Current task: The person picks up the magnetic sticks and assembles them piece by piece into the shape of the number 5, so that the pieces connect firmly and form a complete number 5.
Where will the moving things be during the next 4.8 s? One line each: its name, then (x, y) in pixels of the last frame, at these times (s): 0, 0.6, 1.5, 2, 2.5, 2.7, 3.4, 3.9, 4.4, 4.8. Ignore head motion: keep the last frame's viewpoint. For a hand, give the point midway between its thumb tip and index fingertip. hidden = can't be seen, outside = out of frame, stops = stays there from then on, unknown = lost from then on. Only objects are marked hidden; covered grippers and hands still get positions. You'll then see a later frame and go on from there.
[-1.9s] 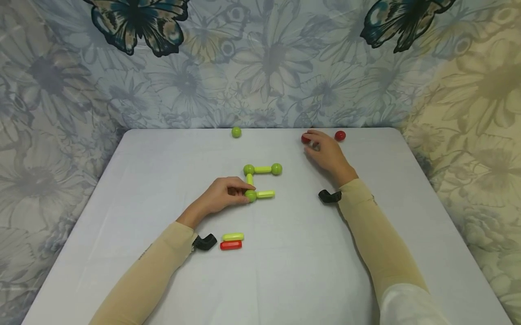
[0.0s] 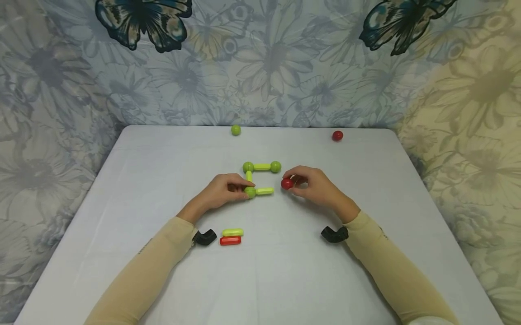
yellow-green magnetic stick: (232, 233) (232, 233) (232, 233) (232, 233) (232, 233) (232, 233) (240, 233) (241, 233) (244, 234) (254, 216)
right hand: (294, 185) (291, 190) (287, 192) (287, 192) (280, 189) (264, 208) (253, 235) (249, 236) (252, 237) (260, 220)

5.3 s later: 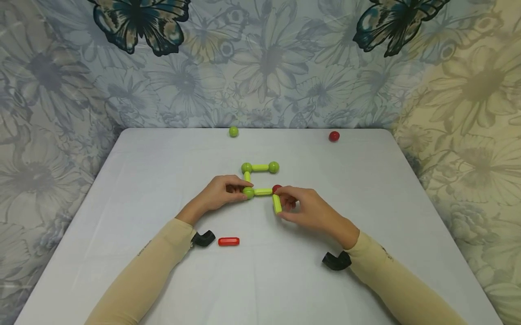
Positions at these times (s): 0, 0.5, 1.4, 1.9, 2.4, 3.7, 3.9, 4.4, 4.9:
left hand: (256, 193) (256, 193) (256, 193) (256, 192) (257, 193) (239, 126) (242, 130) (245, 133) (246, 136)
right hand: (283, 207) (288, 207) (284, 189) stops

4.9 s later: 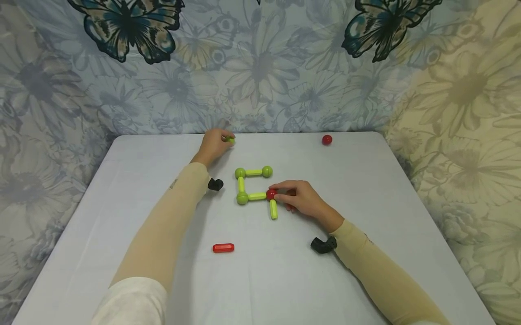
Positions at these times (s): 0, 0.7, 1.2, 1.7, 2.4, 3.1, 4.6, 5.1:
green magnetic ball: (230, 140) (231, 150) (250, 193) (263, 215) (275, 225) stops
left hand: (240, 140) (239, 149) (258, 193) (272, 217) (284, 227) (284, 224) (251, 198) (250, 197)

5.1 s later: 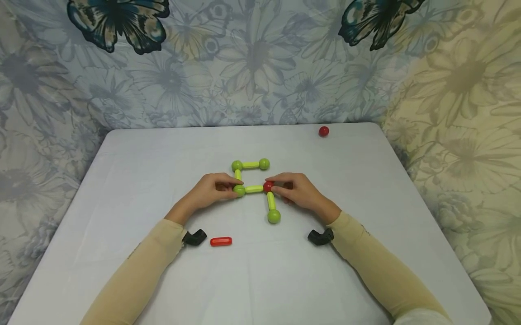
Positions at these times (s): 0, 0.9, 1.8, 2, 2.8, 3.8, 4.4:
red magnetic stick: (221, 241) (221, 241) (229, 228) (235, 220) (252, 217) (257, 218) (259, 220)
left hand: (246, 191) (232, 224) (233, 232) (240, 223) (257, 220) (262, 220) (261, 211)
right hand: (276, 186) (284, 185) (279, 217) stops

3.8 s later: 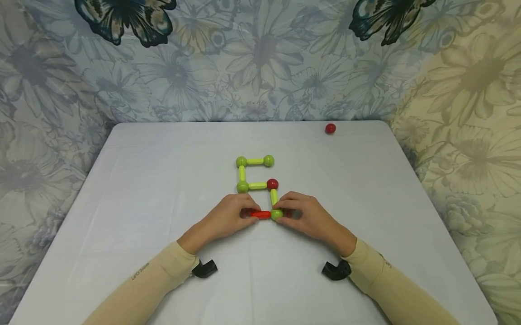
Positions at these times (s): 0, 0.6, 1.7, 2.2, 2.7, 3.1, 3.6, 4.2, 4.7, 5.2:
red magnetic ball: (331, 128) (331, 128) (331, 128) (331, 128) (334, 129) (334, 128) (315, 127) (256, 154) (241, 179) (236, 204)
left hand: (266, 217) (265, 209) (319, 125) (333, 121) (342, 127) (342, 127) (323, 127) (263, 154) (249, 179) (246, 206)

